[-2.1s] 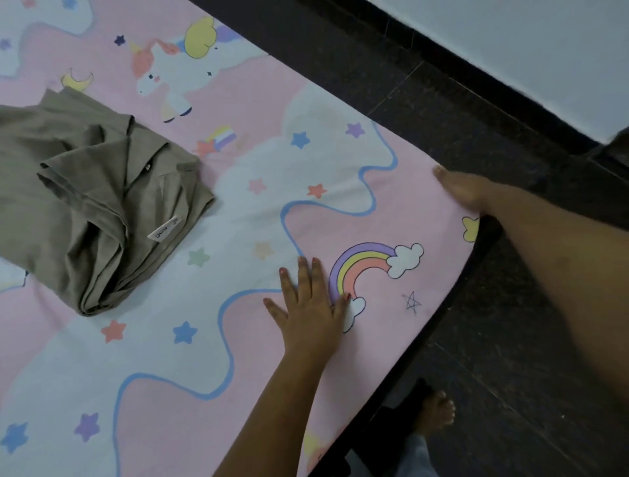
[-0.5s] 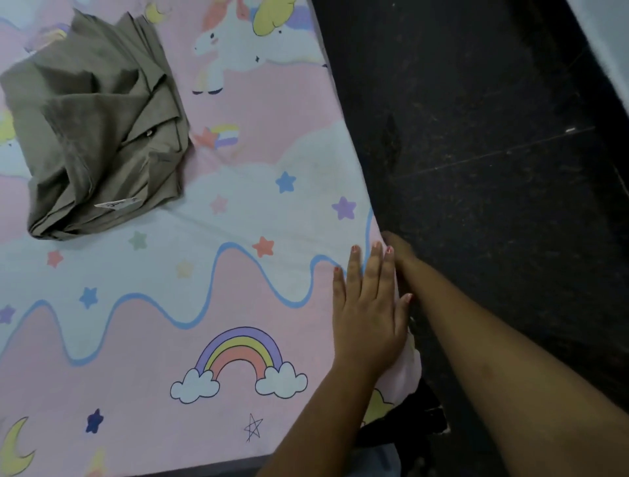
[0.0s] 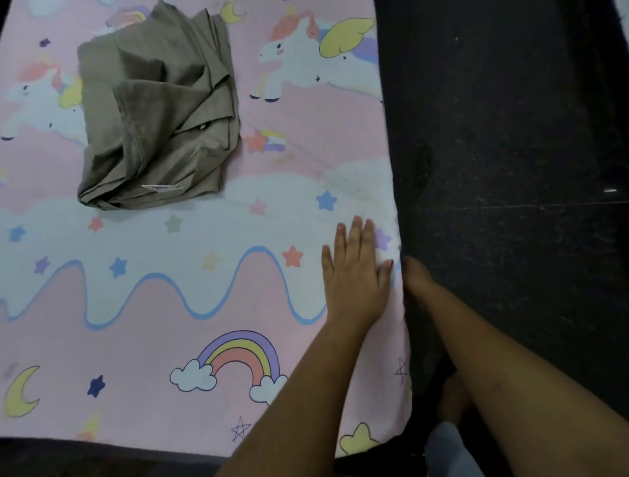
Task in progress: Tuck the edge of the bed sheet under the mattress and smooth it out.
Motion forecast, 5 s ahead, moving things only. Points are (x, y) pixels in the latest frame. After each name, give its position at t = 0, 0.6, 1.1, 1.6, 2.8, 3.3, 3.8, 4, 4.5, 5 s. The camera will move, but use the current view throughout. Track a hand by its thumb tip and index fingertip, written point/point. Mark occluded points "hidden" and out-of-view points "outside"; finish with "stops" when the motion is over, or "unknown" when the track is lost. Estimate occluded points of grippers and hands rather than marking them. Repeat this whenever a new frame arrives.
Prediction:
pink unicorn-print bed sheet: (206, 241) (208, 224) (208, 224) (241, 185) (252, 109) (251, 90) outside outside outside outside
left hand: (388, 254)/(368, 218) (389, 217)/(361, 190) (294, 200)/(289, 182) (309, 145)/(283, 134) (363, 20)/(334, 32) (376, 18)/outside outside outside outside outside
right hand: (389, 261)/(386, 271) (413, 196)/(414, 202) (296, 191)/(278, 181) (365, 59)/(372, 55) (382, 80)/(378, 99) (378, 84)/(383, 96) outside (304, 13)/(288, 14) outside outside

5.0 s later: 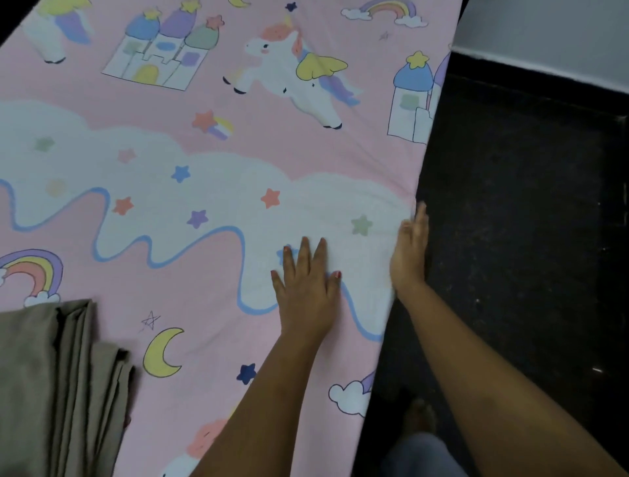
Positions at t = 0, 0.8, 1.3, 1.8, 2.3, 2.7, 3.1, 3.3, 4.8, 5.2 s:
pink unicorn-print bed sheet: (216, 211) (257, 194) (268, 180) (271, 184) (268, 187) (264, 184) (296, 142) (300, 131) (314, 0) outside
left hand: (332, 267)/(318, 235) (405, 214)/(379, 181) (404, 212)/(379, 183) (404, 210)/(380, 181) (406, 210)/(379, 181) (403, 196)/(386, 168) (406, 174)/(391, 144) (414, 159)/(394, 134) (425, 62)/(406, 36) (418, 53)/(406, 29)
right hand: (407, 219)/(417, 206) (380, 234)/(372, 243) (410, 230)/(402, 232) (399, 211)/(392, 217) (395, 207)/(387, 210) (400, 206)/(398, 211) (424, 127)/(411, 134) (434, 131)/(422, 140) (455, 40)/(446, 54) (464, 31)/(458, 41)

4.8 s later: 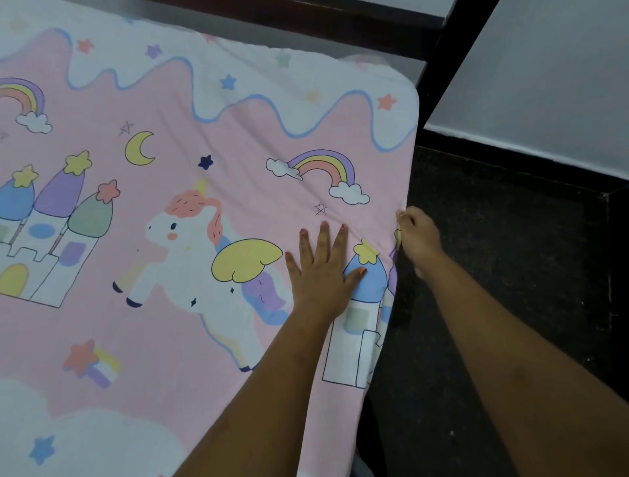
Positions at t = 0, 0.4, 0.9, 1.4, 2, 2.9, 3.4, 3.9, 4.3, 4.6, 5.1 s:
pink unicorn-print bed sheet: (197, 236) (190, 228) (206, 211) (224, 191) (250, 166) (286, 161) (283, 169) (279, 166) (275, 164) (272, 162) (251, 180)
left hand: (362, 263)/(339, 221) (352, 251)/(338, 213) (359, 217)/(346, 182) (374, 171)/(360, 141) (386, 109)/(372, 91) (390, 86)/(375, 94) unknown
right hand: (403, 212)/(394, 224) (414, 198)/(408, 203) (410, 162)/(405, 167) (424, 137)/(419, 136) (430, 115)/(424, 122) (409, 123)/(397, 128) (405, 150)/(403, 158) unknown

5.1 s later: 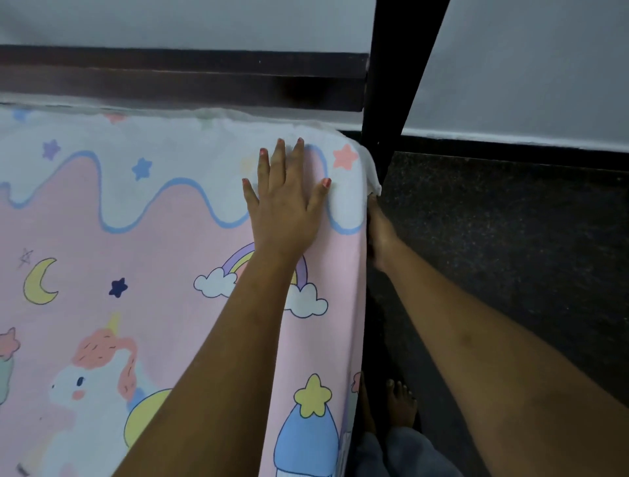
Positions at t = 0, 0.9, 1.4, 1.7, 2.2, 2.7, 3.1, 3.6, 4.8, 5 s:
pink unicorn-print bed sheet: (177, 285) (52, 396) (75, 417) outside (79, 340) (92, 309) (191, 324) stops
left hand: (321, 176)/(295, 138) (114, 391)/(83, 364) (201, 437)/(173, 393) (127, 429)/(95, 393) (186, 268)/(159, 244) (197, 255)/(166, 233) (98, 382)/(67, 357) outside outside outside
right hand: (362, 191)/(347, 203) (193, 333)/(171, 301) (291, 181)/(308, 140) (182, 444)/(157, 417) (197, 187)/(197, 151) (232, 140)/(255, 117) (218, 237)/(229, 191) outside (103, 420)/(112, 365) (95, 384)/(102, 333)

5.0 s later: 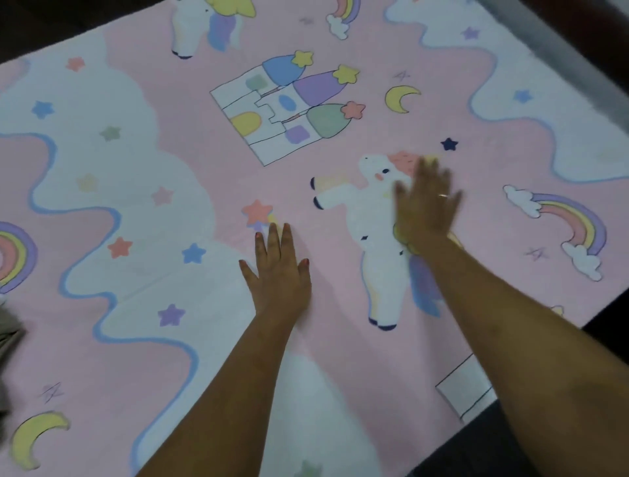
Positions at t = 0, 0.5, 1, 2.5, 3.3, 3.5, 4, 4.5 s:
pink unicorn-print bed sheet: (295, 226) (372, 186) (418, 159) (5, 423) stops
left hand: (300, 255)/(282, 222) (409, 188)/(382, 160) (516, 176)/(491, 141) (356, 310)/(346, 273) outside outside outside outside
right hand: (401, 182)/(425, 160) (434, 143)/(434, 118) (554, 118)/(578, 97) (386, 302)/(399, 279) outside/(187, 424) outside outside outside

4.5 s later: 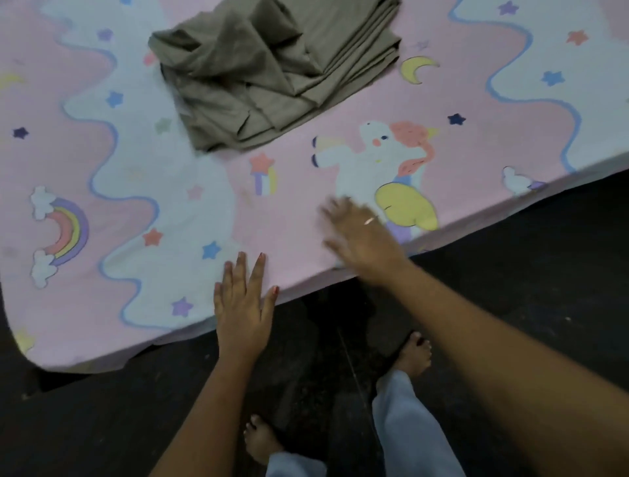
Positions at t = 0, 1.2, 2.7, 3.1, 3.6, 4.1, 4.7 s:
pink unicorn-print bed sheet: (255, 157) (255, 157) (255, 157) (255, 157) (255, 157) (242, 120) (223, 92)
left hand: (275, 288)/(262, 258) (31, 230)/(21, 204) outside (1, 67)/(15, 48) (62, 26)/(75, 2) outside outside
right hand: (325, 239)/(322, 205) outside/(15, 299) (137, 178)/(171, 173) (29, 95)/(55, 87) (136, 77)/(176, 95) outside outside

